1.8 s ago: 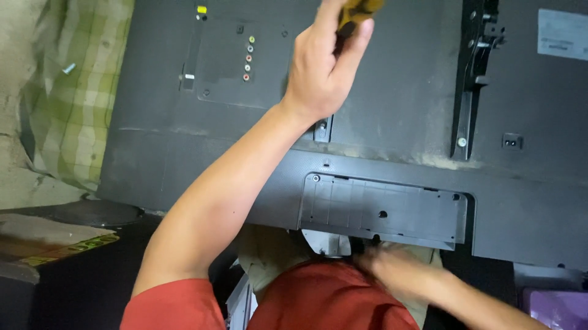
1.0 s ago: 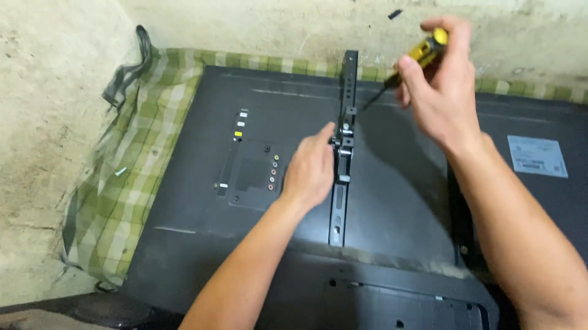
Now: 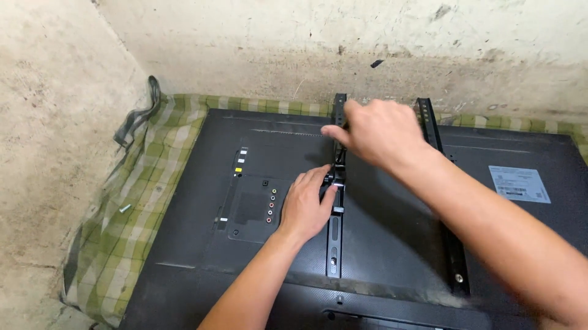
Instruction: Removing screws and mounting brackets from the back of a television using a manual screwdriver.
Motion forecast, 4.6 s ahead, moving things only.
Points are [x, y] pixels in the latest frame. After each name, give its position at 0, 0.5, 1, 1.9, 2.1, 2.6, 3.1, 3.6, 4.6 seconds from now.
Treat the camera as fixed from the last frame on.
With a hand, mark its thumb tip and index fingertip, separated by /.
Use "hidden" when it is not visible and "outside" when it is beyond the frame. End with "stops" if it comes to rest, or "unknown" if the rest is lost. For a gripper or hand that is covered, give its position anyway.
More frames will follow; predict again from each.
yellow and black screwdriver: [353, 137] [352, 143] [343, 150] [340, 150] hidden hidden hidden hidden [384, 135]
black metal mounting bracket: [338, 185] [338, 185] [338, 185] [338, 185] [338, 185] [338, 185] [338, 185] [338, 185] [336, 162]
left hand: [333, 188]/[330, 168] [335, 191]/[330, 169] [333, 190]/[329, 169] [333, 186]/[328, 166] [333, 178]/[326, 156] [340, 154]/[335, 152] [342, 149]/[334, 145] [340, 144]/[335, 145] [344, 162]/[329, 151]
right hand: [331, 127]/[356, 122] [346, 137]/[371, 144] [335, 144]/[351, 128] [331, 127]/[348, 119] [329, 134]/[337, 119] [313, 131]/[335, 117] [328, 116]/[344, 107] [332, 120]/[347, 116] [411, 121]/[404, 109]

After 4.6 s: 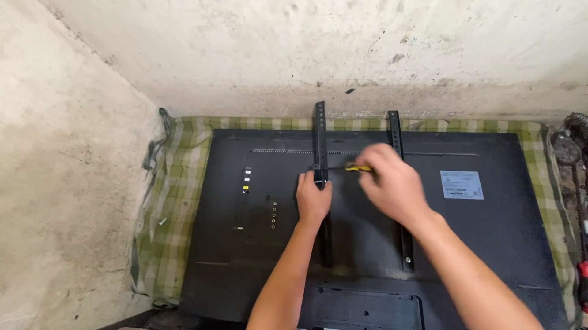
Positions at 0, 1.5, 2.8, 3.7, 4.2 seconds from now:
yellow and black screwdriver: [354, 168] [377, 203] [377, 203] [438, 210] [442, 265]
black metal mounting bracket: [322, 182] [343, 193] [144, 167] [150, 199] [150, 199]
left hand: [327, 185]/[315, 174] [322, 190]/[326, 184] [149, 193]/[132, 187] [329, 203]/[327, 194] [404, 260]/[413, 252]
right hand: [364, 177]/[359, 169] [353, 222]/[359, 203] [177, 258]/[187, 232] [424, 210]/[429, 199] [447, 265]/[450, 264]

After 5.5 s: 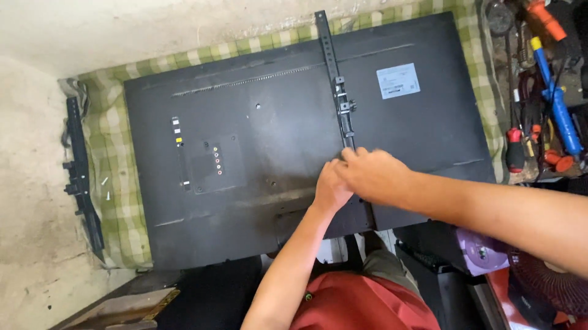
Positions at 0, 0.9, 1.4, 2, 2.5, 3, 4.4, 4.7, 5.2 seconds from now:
yellow and black screwdriver: hidden hidden hidden [392, 143] [380, 66] [360, 78] hidden hidden hidden
left hand: [359, 170]/[356, 175] [357, 171]/[352, 181] [357, 176]/[356, 169] [113, 183]/[114, 189] [160, 134]/[154, 134] [273, 112]/[267, 105] [359, 84]/[354, 79] [360, 86]/[353, 79] [358, 111]/[336, 93]
right hand: [351, 179]/[356, 171] [356, 171]/[369, 163] [372, 174]/[379, 162] [394, 137]/[402, 124] [371, 62]/[374, 50] [355, 70]/[356, 62] [357, 81]/[358, 69] [356, 75]/[365, 72] [344, 84]/[354, 69]

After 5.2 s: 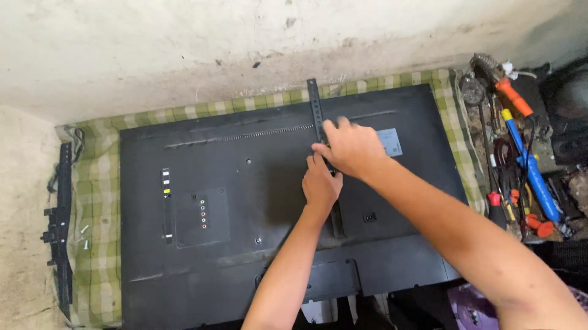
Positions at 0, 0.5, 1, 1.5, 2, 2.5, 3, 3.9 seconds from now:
yellow and black screwdriver: hidden hidden hidden [350, 155] [384, 164] [361, 170] [370, 179] [370, 179]
black metal mounting bracket: [326, 160] [327, 159] [327, 160] [322, 163] [321, 156] [321, 157] [305, 164] [290, 215]
left hand: [338, 172]/[318, 153] [334, 172]/[318, 151] [334, 174]/[320, 152] [331, 177]/[316, 157] [323, 155]/[310, 139] [322, 150]/[319, 140] [300, 161]/[304, 146] [173, 201]/[163, 199]
right hand: [322, 150]/[332, 137] [326, 141]/[338, 137] [337, 148]/[346, 140] [366, 164]/[360, 160] [386, 174]/[389, 164] [357, 190]/[360, 179] [309, 208]/[322, 186] [306, 250]/[299, 224]

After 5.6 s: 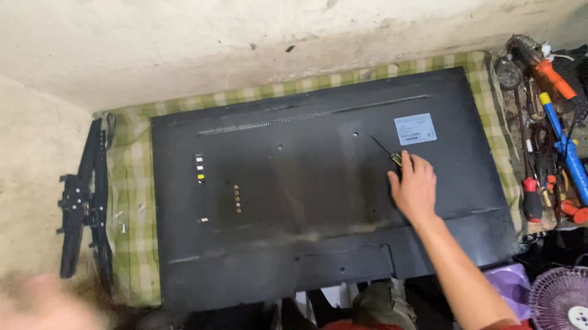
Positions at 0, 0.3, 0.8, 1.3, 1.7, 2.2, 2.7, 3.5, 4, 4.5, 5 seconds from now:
yellow and black screwdriver: [395, 159] [417, 158] [340, 195] [255, 235] [183, 270] [154, 276] [153, 279] [149, 281] hidden hidden hidden
right hand: [387, 175]/[396, 156] [410, 174]/[412, 162] unknown

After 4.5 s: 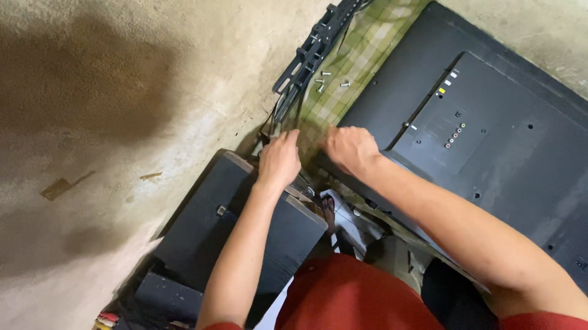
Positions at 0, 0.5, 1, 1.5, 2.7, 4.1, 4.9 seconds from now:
left hand: [293, 151]/[297, 134] [318, 147]/[316, 154] [319, 153]/[319, 158] [311, 154]/[314, 160] [309, 155]/[317, 154] [316, 148]/[310, 149] [358, 84]/[354, 83]
right hand: [329, 148]/[323, 131] [337, 155]/[344, 162] [315, 157]/[317, 148] [317, 154]/[320, 147] [318, 156]/[324, 151] [327, 157]/[328, 157] [418, 81]/[425, 71]

